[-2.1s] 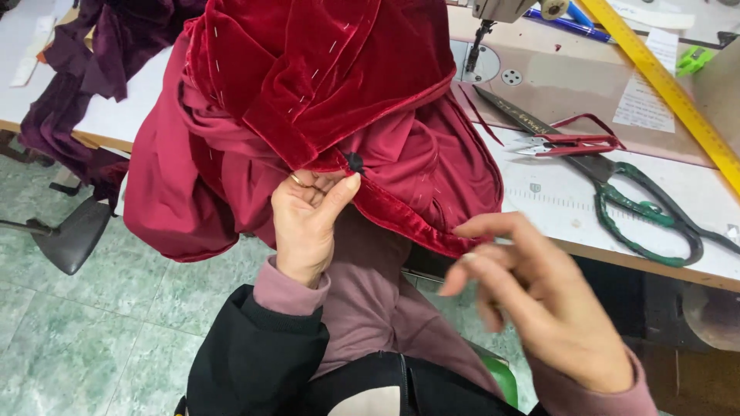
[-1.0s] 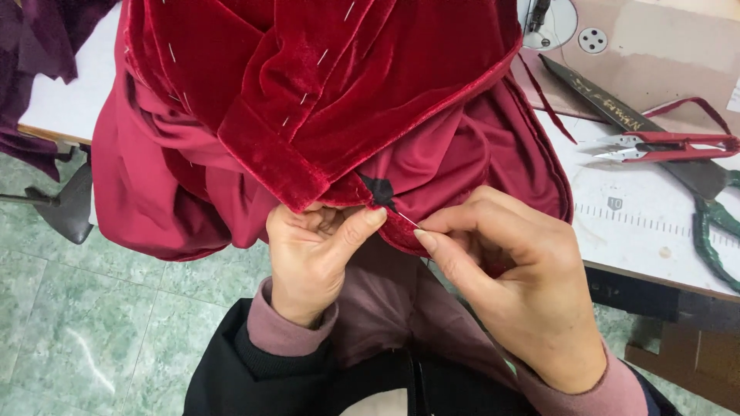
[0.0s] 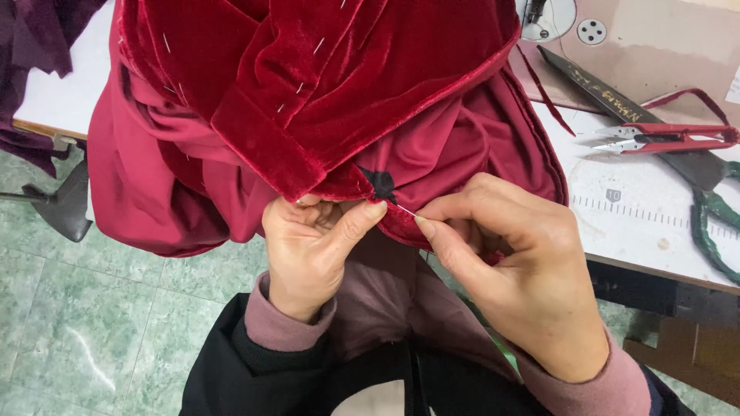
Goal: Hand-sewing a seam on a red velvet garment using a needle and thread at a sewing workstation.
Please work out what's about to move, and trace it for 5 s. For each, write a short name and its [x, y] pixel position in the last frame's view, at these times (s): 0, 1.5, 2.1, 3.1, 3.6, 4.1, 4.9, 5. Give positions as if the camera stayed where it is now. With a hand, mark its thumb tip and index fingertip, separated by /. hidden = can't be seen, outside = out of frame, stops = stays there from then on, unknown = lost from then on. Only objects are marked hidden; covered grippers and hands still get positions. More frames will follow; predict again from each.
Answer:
left hand: [383, 207]/[367, 206] [383, 206]/[364, 208] [385, 209]/[368, 202] [381, 210]/[361, 211] [385, 210]/[364, 202] [387, 213]/[374, 202] [393, 217]/[384, 212] [393, 216]/[384, 214]
right hand: [422, 219]/[424, 231] [423, 225]/[430, 244] [428, 228]/[435, 246] [421, 227]/[427, 239] [418, 226]/[421, 232] [423, 226]/[425, 233] stops

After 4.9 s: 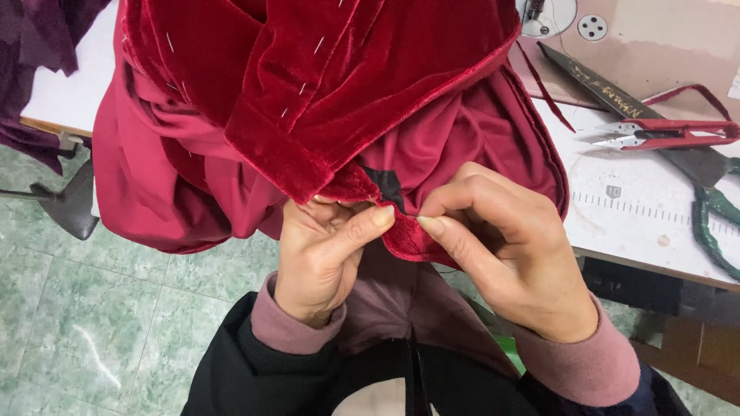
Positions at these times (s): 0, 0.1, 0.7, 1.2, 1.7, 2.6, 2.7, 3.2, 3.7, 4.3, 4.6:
red velvet garment: [326, 110] [326, 110] [321, 111] [323, 108] [319, 112] [315, 116] [312, 117] [312, 113] [316, 111] stops
sewing needle with thread: [409, 215] [410, 216] [415, 221] hidden hidden [415, 175] [410, 175] [404, 167] hidden hidden hidden
left hand: [391, 212]/[382, 207] [391, 212]/[382, 209] [383, 214]/[372, 196] [393, 213]/[378, 208] [375, 196]/[362, 193] [376, 202]/[365, 193] [377, 203]/[368, 197] [371, 202]/[367, 194] [371, 198]/[369, 186] [375, 197]/[379, 195] [380, 208]/[379, 198]
right hand: [422, 218]/[425, 225] [423, 220]/[426, 227] [434, 226]/[443, 235] [396, 212]/[396, 212] [540, 173]/[529, 170] [395, 214]/[389, 201] [380, 212]/[386, 200] [383, 192]/[380, 197] [383, 187]/[383, 193] [386, 192]/[388, 200] [390, 190]/[393, 194]

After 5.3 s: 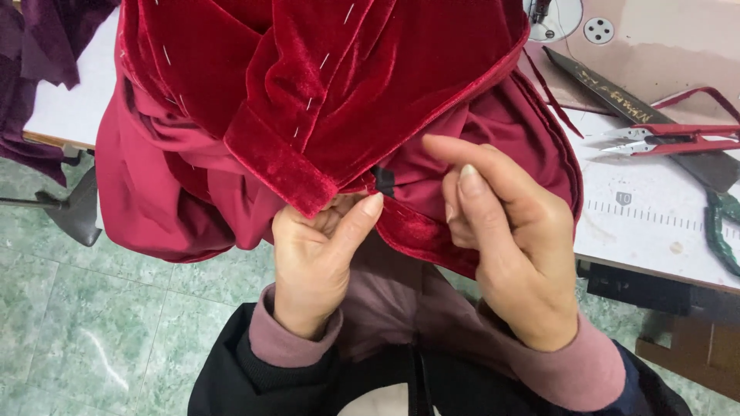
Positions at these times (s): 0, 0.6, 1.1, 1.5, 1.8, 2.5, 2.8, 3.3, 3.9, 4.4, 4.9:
sewing needle with thread: hidden hidden [443, 207] [448, 174] [438, 168] [432, 175] [428, 173] hidden hidden hidden hidden
left hand: [379, 200]/[373, 177] [382, 205]/[368, 180] [380, 214]/[359, 184] [389, 213]/[376, 204] [384, 216]/[380, 208] [382, 224]/[373, 205] [383, 223]/[374, 204] [386, 221]/[372, 205] [393, 213]/[373, 215] [389, 206]/[375, 186] [394, 210]/[380, 209]
right hand: [465, 176]/[427, 138] [482, 199]/[446, 150] [472, 206]/[457, 207] [482, 206]/[450, 193] [391, 211]/[400, 200] [395, 203]/[399, 206] [395, 202]/[402, 205] [396, 206]/[403, 215] [398, 202]/[415, 200] [433, 190]/[411, 183] [406, 216]/[414, 212]

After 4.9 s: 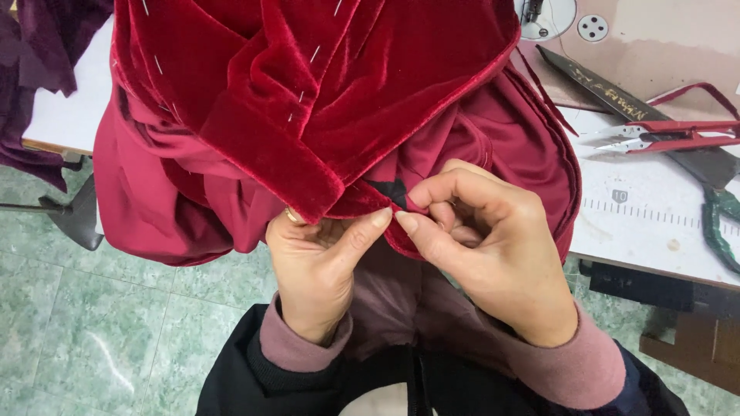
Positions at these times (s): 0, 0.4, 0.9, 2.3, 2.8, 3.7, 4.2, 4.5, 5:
sewing needle with thread: hidden hidden [465, 145] [440, 198] [429, 214] [415, 228] stops
left hand: [390, 213]/[375, 212] [394, 217]/[390, 208] [388, 212]/[383, 197] [389, 217]/[373, 225] [389, 219]/[380, 214] [389, 219]/[372, 232] [388, 219]/[377, 223] [388, 220]/[379, 213] [386, 221]/[378, 223]
right hand: [402, 218]/[410, 215] [406, 217]/[416, 218] [466, 187]/[432, 165] [473, 219]/[479, 218] [449, 224]/[460, 232] [440, 235]/[431, 230] [440, 235]/[434, 239] stops

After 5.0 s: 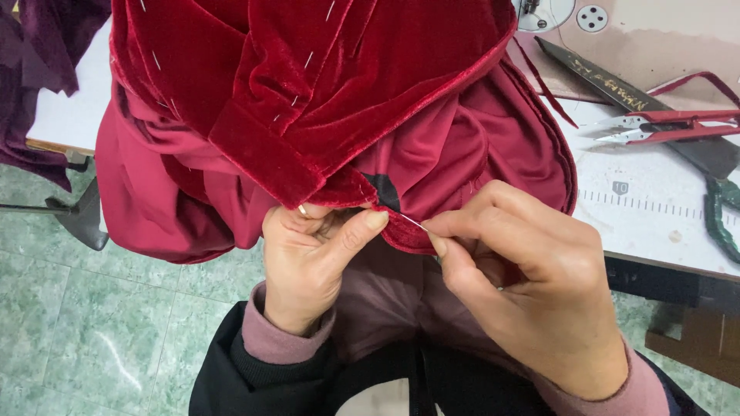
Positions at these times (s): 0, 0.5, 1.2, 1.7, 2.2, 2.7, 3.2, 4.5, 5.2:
red velvet garment: [320, 120] [322, 121] [321, 121] [322, 121] [323, 120] [308, 87] [320, 109] [326, 121] [326, 121]
left hand: [384, 215]/[376, 217] [388, 215]/[374, 231] [385, 213]/[379, 212] [385, 217]/[380, 201] [381, 214]/[376, 210] [374, 213]/[375, 200] stops
right hand: [437, 228]/[429, 236] [431, 229]/[430, 239] [440, 229]/[447, 244] [447, 215]/[448, 214] [470, 217]/[476, 161] [502, 200]/[494, 198] [432, 217]/[425, 210] [438, 216]/[423, 207] [438, 214]/[423, 209]

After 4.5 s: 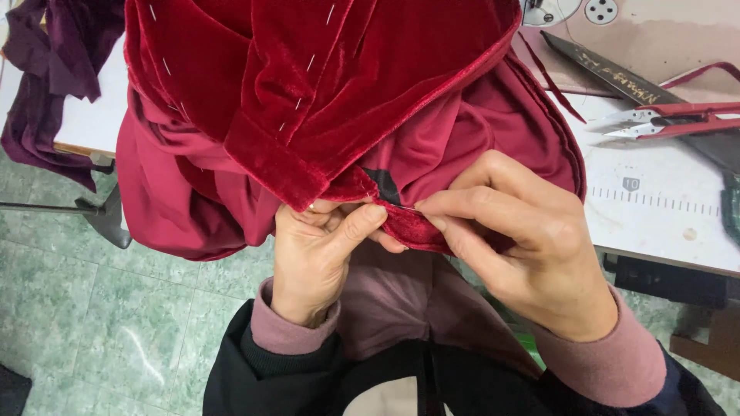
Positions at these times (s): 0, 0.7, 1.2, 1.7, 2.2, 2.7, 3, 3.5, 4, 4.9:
left hand: [382, 210]/[380, 204] [380, 210]/[379, 199] [380, 212]/[382, 199] [380, 211]/[380, 204] [383, 212]/[378, 200] [385, 221]/[378, 206] [387, 218]/[382, 200] [388, 221]/[383, 203] [395, 222]/[385, 207] [391, 217]/[383, 211]
right hand: [437, 213]/[421, 204] [438, 211]/[421, 206] [436, 213]/[423, 204] [438, 214]/[421, 206] [437, 209]/[418, 208] [435, 211]/[419, 209] [435, 211]/[419, 212] [438, 214]/[426, 211] [441, 212]/[426, 213] [445, 217]/[433, 218]

